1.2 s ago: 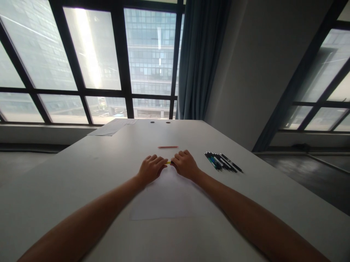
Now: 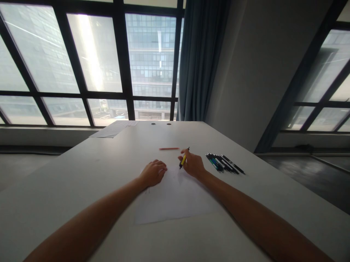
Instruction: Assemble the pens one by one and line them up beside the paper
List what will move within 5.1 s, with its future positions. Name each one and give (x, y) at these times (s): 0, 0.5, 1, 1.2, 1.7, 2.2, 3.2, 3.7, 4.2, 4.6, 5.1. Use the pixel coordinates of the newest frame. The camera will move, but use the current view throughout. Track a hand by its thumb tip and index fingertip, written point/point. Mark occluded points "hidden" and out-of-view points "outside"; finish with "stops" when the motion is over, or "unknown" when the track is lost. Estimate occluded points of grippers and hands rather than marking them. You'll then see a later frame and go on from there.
yellow and black pen: (184, 159) (178, 162) (180, 165) (180, 165) (180, 170) (188, 157) (190, 159) (188, 162) (175, 167) (175, 166) (201, 148)
left hand: (165, 170)/(168, 172) (166, 170)/(168, 172) (165, 170)/(168, 171) (165, 170)/(168, 171) (165, 170)/(168, 171) (165, 170)/(168, 172) (165, 170)/(168, 172) (165, 170)/(168, 170) (172, 181)/(176, 170) (172, 179)/(175, 172) (163, 174)/(169, 174)
right hand: (179, 157)/(180, 154) (173, 165)/(175, 163) (169, 172)/(180, 170) (168, 173)/(180, 169) (171, 166)/(181, 167) (177, 156)/(179, 158) (180, 165)/(183, 166) (180, 159)/(181, 161) (177, 162)/(175, 153) (177, 162)/(173, 153) (198, 144)/(200, 136)

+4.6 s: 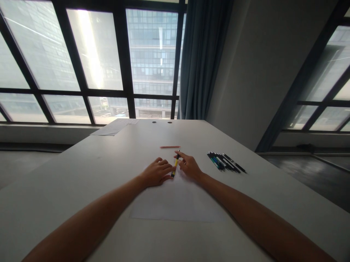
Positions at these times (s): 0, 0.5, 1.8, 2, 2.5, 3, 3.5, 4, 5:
yellow and black pen: (176, 164) (203, 147) (227, 161) (231, 163) stops
pink pen: (170, 147) (170, 147) (170, 147) (170, 147) (171, 149) (169, 158) (169, 158) (165, 160) (166, 146)
left hand: (173, 177)/(176, 170) (164, 172)/(171, 172) (165, 171)/(170, 172) (165, 172)/(171, 173) (164, 170)/(170, 170) (163, 159)/(163, 159) (162, 158)/(162, 159) (166, 162)/(168, 161) (165, 159)/(166, 157)
right hand: (179, 160)/(174, 152) (200, 143)/(202, 135) unknown

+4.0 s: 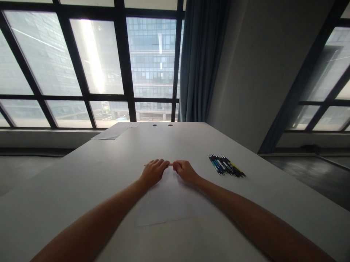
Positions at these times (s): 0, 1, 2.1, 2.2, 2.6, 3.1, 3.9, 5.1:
pink pen: (166, 164) (166, 151) (170, 164) (169, 164) (170, 164) (169, 164) (168, 164) (164, 165)
small pink pen tip: hidden hidden hidden hidden hidden hidden (179, 161) (189, 159)
right hand: (174, 163)/(175, 171) (176, 158)/(175, 164) (178, 166)/(175, 167) (176, 165)/(175, 168) (178, 164)/(176, 170) (177, 161)/(177, 166) (177, 162)/(177, 162) (191, 160)/(188, 160)

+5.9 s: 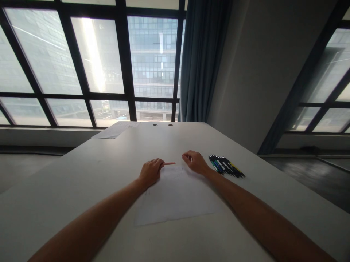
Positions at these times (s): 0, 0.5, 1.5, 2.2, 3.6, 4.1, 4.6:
pink pen: (163, 164) (159, 165) (154, 165) stops
thin black ink refill: hidden hidden (169, 167) (173, 179) (169, 171) (171, 169) (183, 162)
left hand: (163, 165)/(164, 166) (167, 170)/(170, 167) (168, 168)/(161, 169) (168, 169)/(168, 170) (166, 165)/(163, 169) (165, 164)/(162, 168) (169, 172)/(165, 173)
right hand: (184, 158)/(182, 158) (172, 166)/(172, 170) (181, 159)/(181, 159) (172, 168)/(171, 169) (171, 172)/(173, 173) (175, 170)/(175, 171) (183, 162)/(184, 163)

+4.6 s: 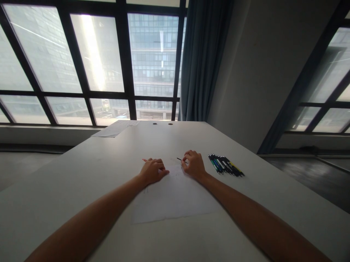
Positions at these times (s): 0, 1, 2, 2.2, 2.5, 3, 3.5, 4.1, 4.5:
thin black ink refill: (183, 161) (184, 163) (184, 163) (184, 163) (182, 158) (180, 160) (168, 157) (167, 155) (170, 162)
left hand: (168, 171)/(165, 172) (158, 167)/(166, 166) (158, 165)/(164, 158) (161, 167)/(165, 167) (160, 160)/(162, 161) (161, 160)/(162, 161) (161, 160)/(165, 159) (160, 159)/(164, 156) (164, 162)/(165, 162)
right hand: (183, 161)/(184, 162) (187, 156)/(186, 158) (186, 161)/(187, 163) (186, 162)/(187, 165) (186, 159)/(185, 160) (185, 158)/(184, 161) (180, 159)/(176, 155) (184, 157)/(184, 160) (178, 160)/(178, 163)

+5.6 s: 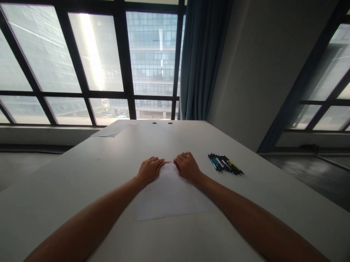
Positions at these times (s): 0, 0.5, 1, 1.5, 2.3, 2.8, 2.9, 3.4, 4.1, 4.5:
small pink pen tip: hidden hidden hidden (189, 156) (175, 159) (173, 162) (173, 162) (172, 163) hidden hidden
right hand: (175, 162)/(175, 163) (173, 162)/(173, 164) (175, 160)/(173, 160) (188, 157)/(187, 155) (176, 159)/(174, 160) (175, 162)/(172, 163) (174, 162)/(172, 163) (174, 164)/(172, 164) stops

